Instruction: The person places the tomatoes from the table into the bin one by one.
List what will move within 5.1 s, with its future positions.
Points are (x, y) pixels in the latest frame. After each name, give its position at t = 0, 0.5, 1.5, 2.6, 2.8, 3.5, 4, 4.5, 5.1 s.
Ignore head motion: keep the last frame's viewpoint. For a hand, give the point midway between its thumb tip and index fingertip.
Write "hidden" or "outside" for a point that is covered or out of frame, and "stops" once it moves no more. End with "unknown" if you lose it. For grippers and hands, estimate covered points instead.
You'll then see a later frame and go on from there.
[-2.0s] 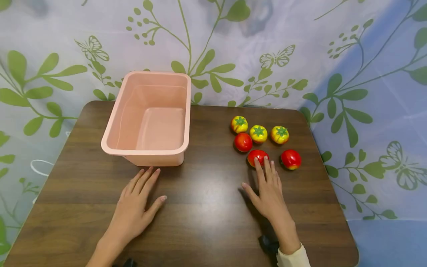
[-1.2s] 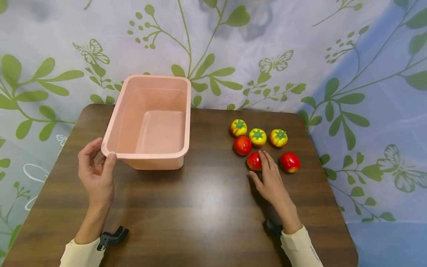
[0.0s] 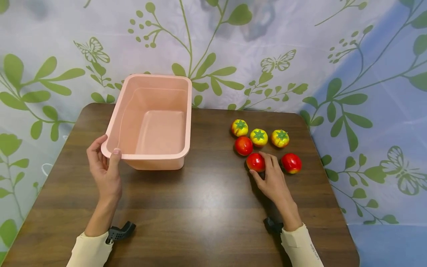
red and yellow tomato: (256, 162) (252, 155) (221, 137) (182, 138) (179, 139) (179, 151) stops
right hand: (259, 163) (254, 155) (223, 137) (184, 135) (182, 136) (187, 135) (197, 135) (224, 134) (244, 136)

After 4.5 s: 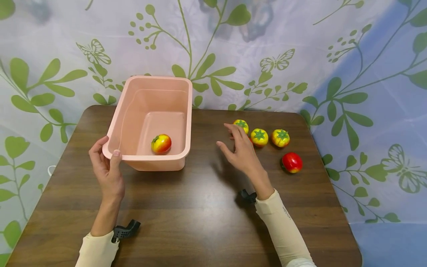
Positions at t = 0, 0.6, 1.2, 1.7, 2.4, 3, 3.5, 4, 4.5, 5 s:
red and yellow tomato: (243, 146) (243, 146) (243, 147) (243, 146) (237, 137) (219, 127) (193, 122) (177, 132) (159, 135) (159, 135)
right hand: (224, 134) (244, 136) (244, 144) (245, 144) (236, 135) (217, 124) (191, 120) (176, 128) (186, 127) (202, 126)

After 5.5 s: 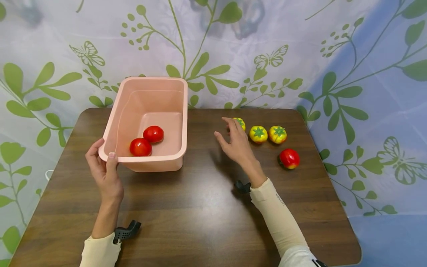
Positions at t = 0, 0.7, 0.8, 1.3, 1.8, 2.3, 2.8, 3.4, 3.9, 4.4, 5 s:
red and yellow tomato: (258, 134) (258, 134) (258, 134) (255, 133) (254, 134) (254, 133) (250, 126) (228, 122) (207, 122) (188, 124) (160, 155)
right hand: (221, 126) (252, 126) (255, 127) (258, 133) (258, 134) (258, 132) (253, 126) (231, 122) (211, 121) (192, 124) (183, 128)

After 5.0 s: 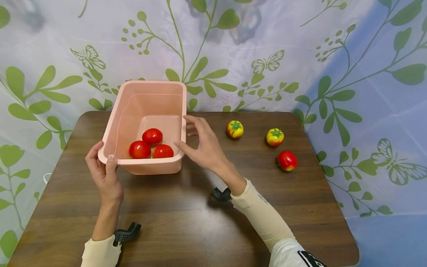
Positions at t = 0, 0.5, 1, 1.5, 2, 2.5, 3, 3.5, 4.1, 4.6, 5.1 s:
red and yellow tomato: (235, 129) (235, 129) (235, 129) (235, 129) (236, 129) (235, 129) (235, 129) (235, 129) (234, 127) (227, 123) (215, 118)
right hand: (182, 130) (191, 128) (205, 129) (222, 126) (236, 125) (239, 126) (238, 128) (238, 128) (237, 126) (229, 122) (218, 117)

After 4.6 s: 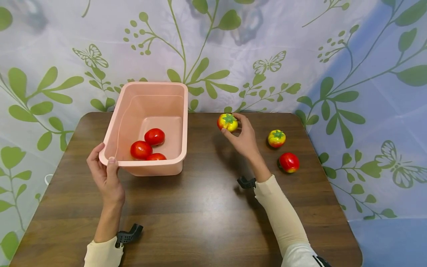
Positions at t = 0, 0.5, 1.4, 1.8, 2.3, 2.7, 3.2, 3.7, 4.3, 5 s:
red and yellow tomato: (228, 123) (216, 118) (184, 124) (176, 118) stops
right hand: (230, 122) (219, 117) (187, 123) (189, 124) (195, 125) (199, 126) (217, 127) (238, 134) (268, 144) (292, 156)

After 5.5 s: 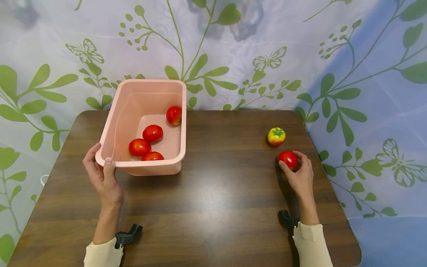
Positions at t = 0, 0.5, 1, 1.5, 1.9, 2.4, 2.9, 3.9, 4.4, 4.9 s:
red and yellow tomato: (288, 160) (287, 159) (272, 151) (249, 143) (224, 134) (193, 124) (166, 142) (173, 145) stops
right hand: (292, 158) (290, 155) (276, 147) (252, 140) (226, 131) (194, 121) (184, 125) (192, 126) (209, 124) (235, 127)

